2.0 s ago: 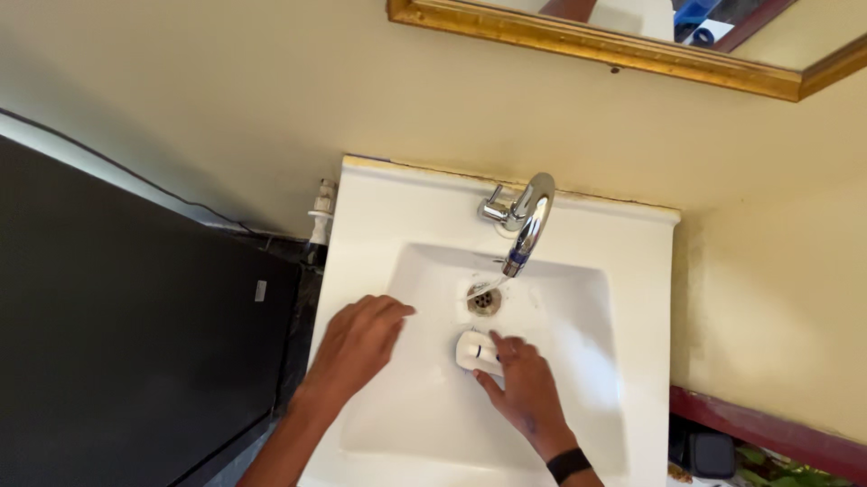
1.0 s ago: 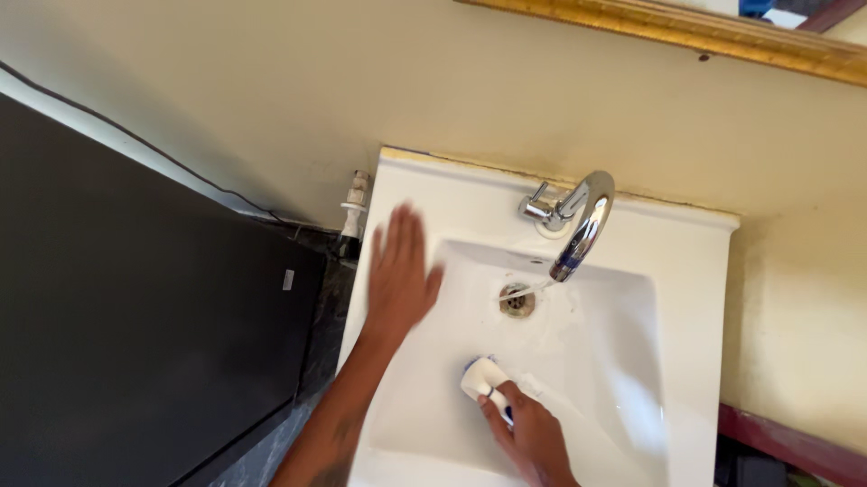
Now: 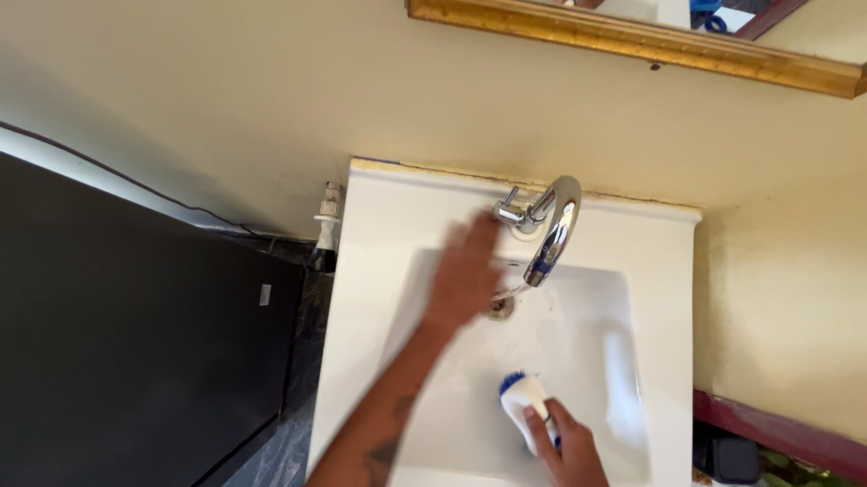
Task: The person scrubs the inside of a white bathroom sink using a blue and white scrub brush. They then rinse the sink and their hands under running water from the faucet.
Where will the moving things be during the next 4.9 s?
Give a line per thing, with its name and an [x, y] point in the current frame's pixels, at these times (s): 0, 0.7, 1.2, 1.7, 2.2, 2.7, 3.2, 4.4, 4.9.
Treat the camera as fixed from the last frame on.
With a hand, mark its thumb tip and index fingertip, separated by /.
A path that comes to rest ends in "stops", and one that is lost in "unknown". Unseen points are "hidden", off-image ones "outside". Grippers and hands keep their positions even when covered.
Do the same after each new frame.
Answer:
blue and white scrub brush: [530, 410] [519, 376] [519, 358] stops
left hand: [493, 266]/[481, 216] [477, 251]/[453, 208] [496, 308]/[502, 260] [436, 282]/[426, 254] [480, 341]/[502, 319] [462, 276]/[469, 228] [416, 336]/[456, 321] [493, 289]/[493, 247] [473, 348]/[503, 335]
right hand: [532, 413]/[536, 415] [542, 366]/[550, 353] [561, 296]/[592, 261] [605, 305]/[629, 275] [524, 338]/[528, 292] [546, 280]/[584, 243] [560, 296]/[584, 257] [540, 296]/[559, 258] [552, 348]/[540, 303]

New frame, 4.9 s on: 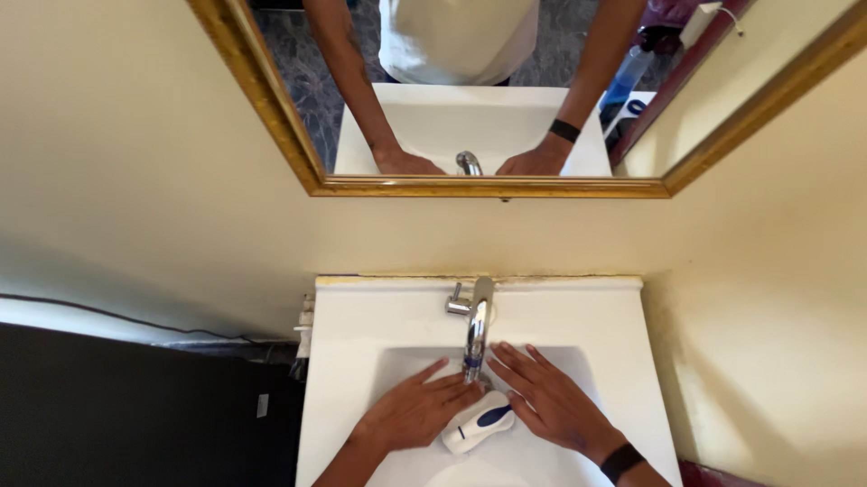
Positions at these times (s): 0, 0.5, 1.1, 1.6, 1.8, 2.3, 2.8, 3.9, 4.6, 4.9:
left hand: [445, 404]/[471, 386] [430, 373]/[439, 338] [375, 398]/[381, 362] [378, 396]/[372, 355] [380, 396]/[374, 356] [381, 394]/[375, 355] [377, 376]/[360, 339] [388, 335]/[363, 295] [339, 429]/[343, 393] [393, 337]/[379, 299]
right hand: [512, 392]/[492, 351] [499, 356]/[510, 312] [484, 344]/[449, 327] [421, 341]/[402, 298] [425, 339]/[404, 301] [450, 333]/[415, 315] [609, 351]/[624, 317] [614, 351]/[653, 327] [581, 338]/[591, 303] [521, 317]/[535, 280]

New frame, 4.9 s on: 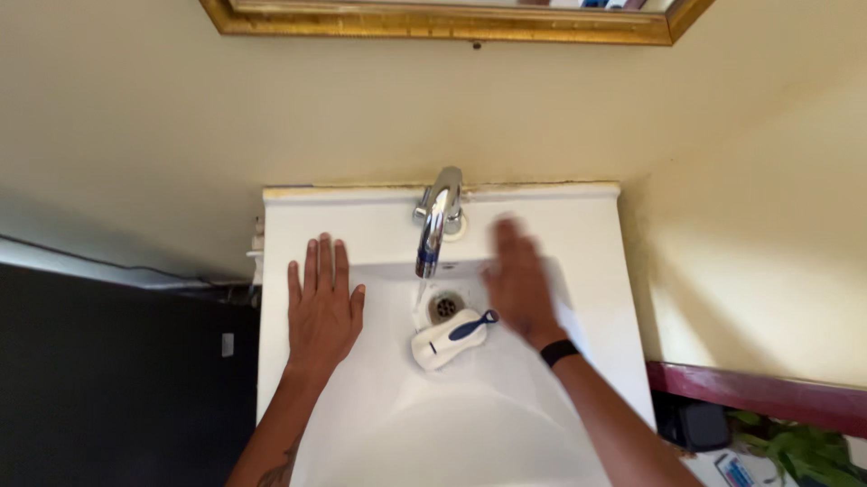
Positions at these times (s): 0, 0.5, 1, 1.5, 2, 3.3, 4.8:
blue and white scrub brush: [451, 338] [451, 338] [451, 338] [451, 338] [451, 338] [451, 338] [424, 308]
left hand: [354, 293]/[338, 253] [305, 405]/[276, 360] [360, 351]/[370, 308] [373, 478]/[357, 435] [426, 475]/[424, 451] [336, 402]/[298, 354] [332, 381]/[329, 333]
right hand: [492, 270]/[508, 231] [588, 374]/[619, 336] [509, 335]/[507, 291] [564, 457]/[590, 417] [469, 473]/[466, 443] [604, 402]/[650, 354] [443, 307]/[433, 314]

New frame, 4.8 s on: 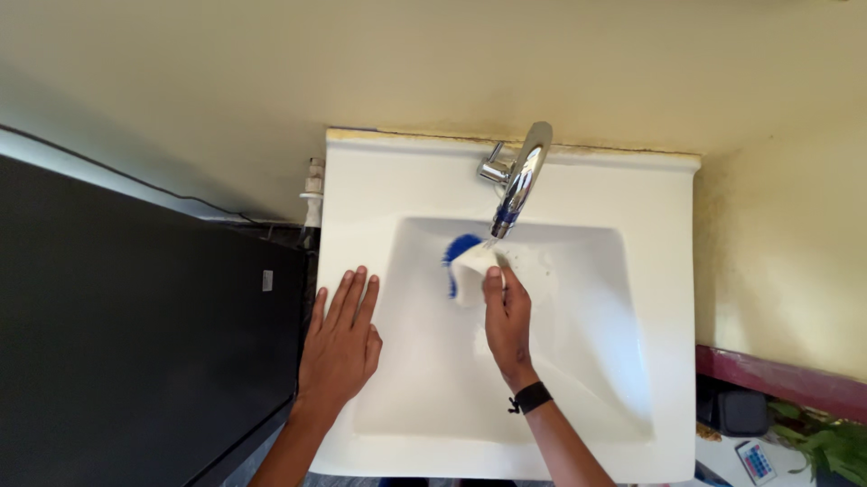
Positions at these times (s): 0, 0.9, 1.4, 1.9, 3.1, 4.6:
blue and white scrub brush: [473, 268] [426, 371] [524, 468] [565, 415] [580, 432] [524, 375]
left hand: [369, 327]/[372, 279] [380, 391]/[394, 361] [436, 421]/[428, 391] [536, 415]/[550, 397] [506, 319]/[516, 304] [485, 254]/[505, 266]
right hand: [493, 270]/[478, 275] [487, 329]/[493, 346] [515, 384]/[541, 400] [602, 353]/[593, 371] [568, 400]/[559, 423] [475, 269]/[469, 286]

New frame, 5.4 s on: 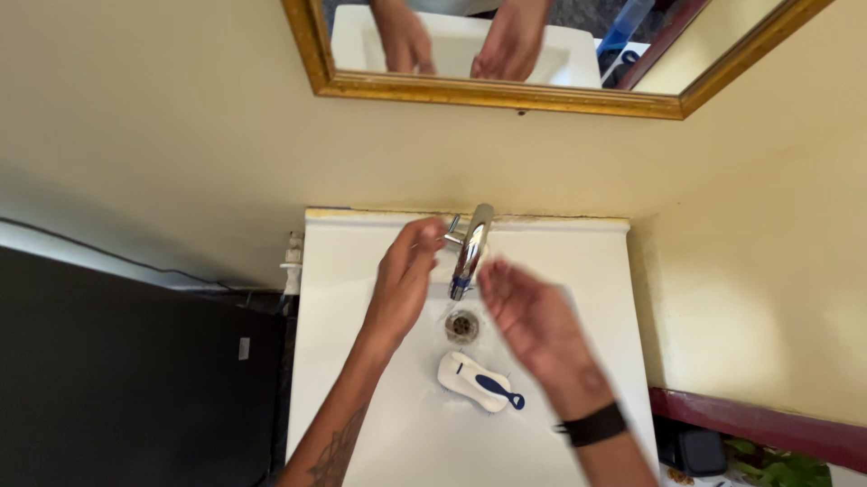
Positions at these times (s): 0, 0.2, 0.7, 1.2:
left hand: [431, 231]/[444, 227] [493, 208]/[493, 214] [508, 221]/[503, 207] [433, 260]/[433, 235]
right hand: [514, 266]/[498, 265] [556, 195]/[518, 194] [568, 288]/[532, 280] [463, 294]/[455, 299]

